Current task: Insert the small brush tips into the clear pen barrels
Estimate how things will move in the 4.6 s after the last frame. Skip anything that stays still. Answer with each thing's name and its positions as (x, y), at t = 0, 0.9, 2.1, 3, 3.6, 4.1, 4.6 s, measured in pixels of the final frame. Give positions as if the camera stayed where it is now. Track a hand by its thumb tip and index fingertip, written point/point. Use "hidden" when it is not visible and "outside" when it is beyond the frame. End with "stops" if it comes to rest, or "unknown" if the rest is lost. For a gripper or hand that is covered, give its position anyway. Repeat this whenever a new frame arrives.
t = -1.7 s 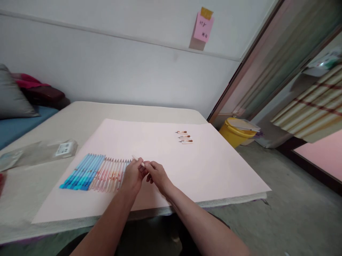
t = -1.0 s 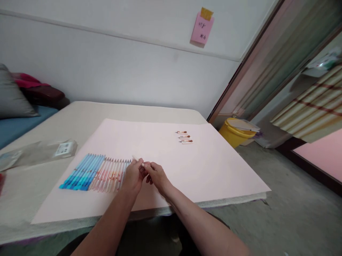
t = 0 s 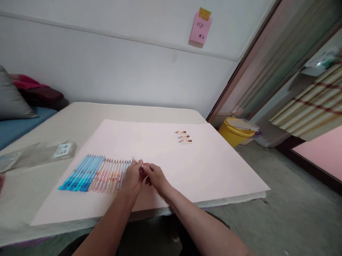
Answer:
pale pink pen: (142, 167) (141, 167) (141, 167) (143, 167) (139, 164) (132, 161) (134, 163)
left hand: (146, 160)/(143, 164) (146, 161)/(145, 163) (147, 162)/(147, 164) (147, 162)/(145, 163) (140, 159)/(139, 160) (133, 157)/(132, 158) (134, 157)/(133, 158)
right hand: (144, 166)/(143, 171) (144, 167)/(143, 172) (142, 167)/(141, 173) (152, 162)/(150, 165) (152, 161)/(152, 165) (147, 167)/(148, 165) (149, 165)/(147, 168)

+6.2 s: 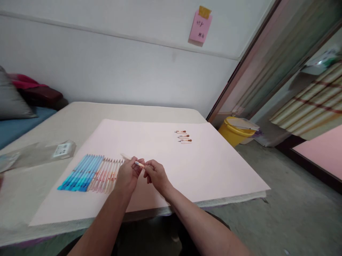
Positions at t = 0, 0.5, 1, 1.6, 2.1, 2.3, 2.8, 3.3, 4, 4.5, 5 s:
right hand: (146, 166)/(144, 167) (144, 168)/(144, 167) (145, 168)/(145, 166) (144, 168)/(144, 169) (144, 167)/(143, 169) (143, 168)/(143, 170) (142, 168)/(142, 171) (142, 168)/(142, 172) (141, 169)/(139, 177) stops

